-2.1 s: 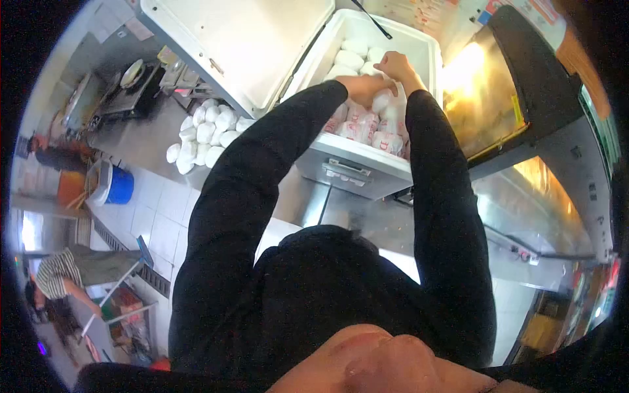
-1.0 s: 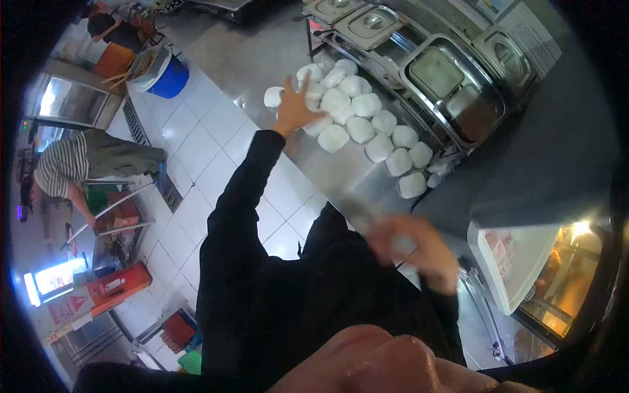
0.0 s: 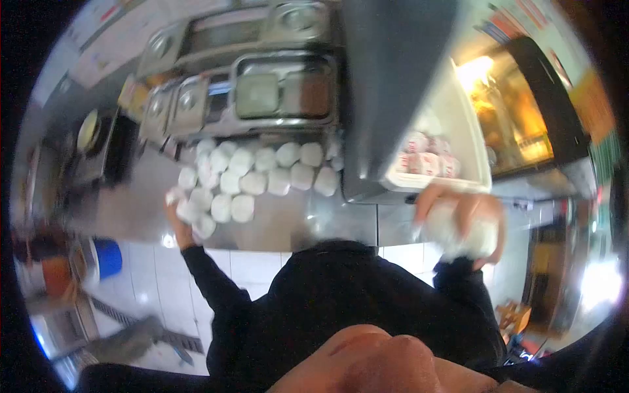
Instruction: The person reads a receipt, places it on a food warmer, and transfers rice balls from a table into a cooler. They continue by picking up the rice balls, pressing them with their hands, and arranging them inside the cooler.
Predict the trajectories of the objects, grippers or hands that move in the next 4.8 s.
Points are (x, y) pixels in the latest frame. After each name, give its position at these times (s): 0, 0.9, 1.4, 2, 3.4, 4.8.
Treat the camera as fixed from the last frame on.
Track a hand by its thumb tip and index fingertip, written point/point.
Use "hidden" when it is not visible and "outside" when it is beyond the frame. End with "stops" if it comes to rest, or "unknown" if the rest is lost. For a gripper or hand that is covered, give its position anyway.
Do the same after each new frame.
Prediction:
bunch of white wrapped rice balls: (181, 204) (484, 190) (456, 122) (436, 88) (439, 93) hidden
left hand: (179, 198)/(175, 187) (490, 208)/(477, 145) unknown
right hand: (470, 262)/(453, 224) (411, 67)/(424, 55) unknown

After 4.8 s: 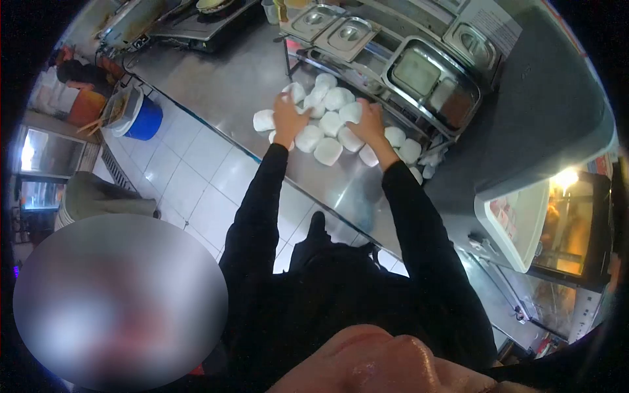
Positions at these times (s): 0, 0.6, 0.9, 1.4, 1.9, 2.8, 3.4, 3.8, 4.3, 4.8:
white wrapped rice ball: (352, 113) (441, 254) (549, 193) (519, 185) hidden hidden hidden hidden hidden hidden
white wrapped rice ball: (293, 93) (329, 81) (344, 91) (417, 200) (519, 267) (520, 157) (512, 117) (519, 125) (519, 125) hidden
white wrapped rice ball: hidden hidden hidden (412, 207) (508, 278) (532, 239) (534, 222) (537, 221) (568, 180) hidden
left hand: (314, 108)/(292, 84) (335, 107)/(344, 84) (346, 101)/(345, 77) (420, 221)/(419, 184) (504, 285)/(520, 268) (526, 250)/(544, 215) (528, 239)/(543, 206) (538, 240)/(543, 200) (547, 273)/(560, 208) (350, 204)/(338, 185)
right hand: (349, 122)/(359, 100) (441, 271)/(429, 228) (542, 195)/(553, 183) (514, 194)/(523, 179) (524, 206)/(525, 188) (530, 125)/(537, 113) (510, 121)/(514, 114) (530, 147)/(527, 124) (560, 192)/(568, 166) (509, 123)/(508, 128)

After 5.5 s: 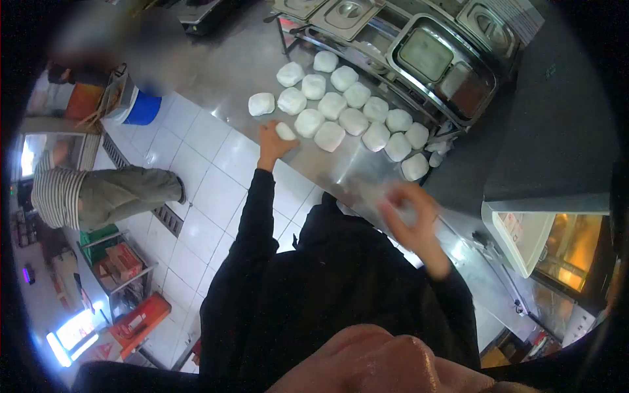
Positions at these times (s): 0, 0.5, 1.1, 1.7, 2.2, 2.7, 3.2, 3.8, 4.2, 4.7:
white wrapped rice ball: (285, 132) (315, 119) (326, 125) (370, 222) (526, 276) (526, 234) (526, 232) (533, 230) (573, 176) (533, 149)
white wrapped rice ball: (329, 137) (341, 167) (545, 179) (523, 147) hidden hidden hidden hidden hidden hidden
white wrapped rice ball: (309, 123) (317, 130) (327, 139) (391, 214) (557, 267) (561, 155) (532, 125) hidden hidden hidden
left hand: (298, 139)/(282, 118) (326, 125)/(316, 105) (340, 136)/(324, 113) (378, 240)/(382, 192) (536, 285)/(540, 256) (536, 238)/(540, 218) (539, 239)/(537, 216) (543, 240)/(542, 215) (560, 276)/(575, 226) (354, 199)/(350, 188)
right hand: (384, 206)/(393, 184) (342, 178)/(343, 154) (552, 183)/(551, 167) (519, 140)/(522, 134) (541, 287)/(550, 243) (567, 149)/(564, 139) (530, 120)/(540, 119) (556, 151)/(553, 146) (571, 192)/(573, 170) (534, 139)/(536, 133)

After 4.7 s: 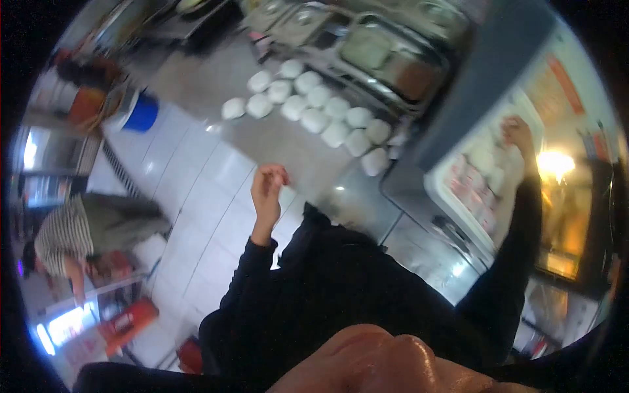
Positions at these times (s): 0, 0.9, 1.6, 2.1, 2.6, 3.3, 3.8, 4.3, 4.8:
white wrapped rice ball: (233, 109) (252, 134) (309, 173) (340, 188) (457, 238) (527, 130) hidden hidden hidden
white wrapped rice ball: (258, 105) (281, 132) (358, 229) (496, 139) hidden hidden hidden hidden hidden
white wrapped rice ball: (294, 107) (294, 107) (294, 107) (294, 107) (294, 107) (294, 107) (294, 107) (293, 123) (286, 139)
white wrapped rice ball: (313, 120) (313, 120) (313, 120) (313, 120) (313, 120) (313, 120) (313, 120) (315, 133) (307, 145)
left hand: (285, 175)/(284, 167) (291, 136)/(273, 120) (316, 183)/(312, 159) (338, 206)/(348, 172) (465, 255)/(483, 226) (319, 144)/(297, 126) (277, 130)/(262, 121) (311, 144)/(309, 116) (292, 150)/(292, 127)
right hand: (503, 121)/(505, 115) (370, 249)/(363, 227) (359, 240)/(344, 215) (494, 143)/(502, 125) (528, 213)/(516, 170) (527, 123)/(533, 118) (508, 125)/(516, 121) (444, 226)/(444, 207) (314, 152)/(309, 129)

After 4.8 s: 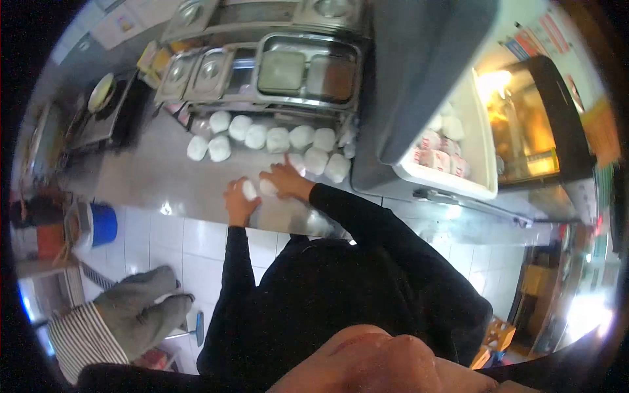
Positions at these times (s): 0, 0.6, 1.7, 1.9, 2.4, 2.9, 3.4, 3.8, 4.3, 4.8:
white wrapped rice ball: (248, 190) (265, 193) (458, 107) (458, 108) hidden hidden hidden hidden hidden hidden
white wrapped rice ball: (268, 186) (485, 142) (446, 78) (445, 79) (445, 80) hidden hidden hidden hidden hidden
white wrapped rice ball: (295, 164) (295, 164) (295, 164) (295, 164) (295, 164) (291, 171) (292, 169) (292, 167) (298, 176) (295, 171)
white wrapped rice ball: (316, 160) (316, 160) (316, 160) (316, 160) (316, 160) (316, 160) (316, 176) stops
white wrapped rice ball: (337, 168) (337, 168) (337, 168) (337, 168) (337, 168) (337, 168) (338, 176) (338, 182) (327, 217) (312, 225)
left hand: (258, 197)/(248, 176) (280, 198)/(267, 180) (454, 109)/(469, 104) (457, 113)/(466, 105) (484, 164)/(481, 152) (315, 170)/(308, 145) (324, 189)/(316, 159) (326, 190)/(313, 167) (334, 185)/(317, 168) (328, 186)/(315, 167)
right hand: (278, 189)/(263, 171) (483, 169)/(484, 116) (455, 85)/(452, 70) (455, 90)/(451, 72) (450, 87)/(447, 66) (379, 215)/(375, 205) (327, 192)/(330, 168) (329, 193)/(333, 171) (331, 215)/(324, 194) (309, 213)/(316, 199)

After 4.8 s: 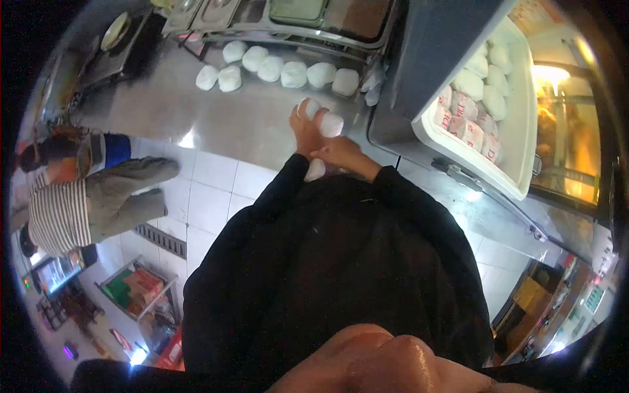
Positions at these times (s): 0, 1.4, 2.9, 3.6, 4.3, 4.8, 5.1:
white wrapped rice ball: (308, 109) (300, 202) (445, 222) (521, 139) (460, 38) hidden hidden
white wrapped rice ball: (330, 124) (328, 172) (481, 14) hidden hidden hidden hidden
white wrapped rice ball: (314, 170) outside hidden hidden hidden hidden hidden
white wrapped rice ball: (320, 75) (320, 75) (320, 75) (320, 75) (320, 75) (318, 75) (324, 101)
white wrapped rice ball: (345, 82) (345, 82) (345, 82) (345, 82) (345, 82) (348, 81) (350, 105)
left hand: (340, 131)/(328, 108) (302, 201)/(302, 164) (473, 241)/(483, 153) (537, 163)/(544, 114) (291, 102)/(270, 96) (354, 96)/(344, 63) (353, 117)/(338, 88)
right hand: (313, 156)/(325, 143) outside (485, 11)/(477, 7) (542, 64)/(506, 23) (461, 26)/(466, 22) (429, 239)/(410, 198) (351, 151)/(348, 144)

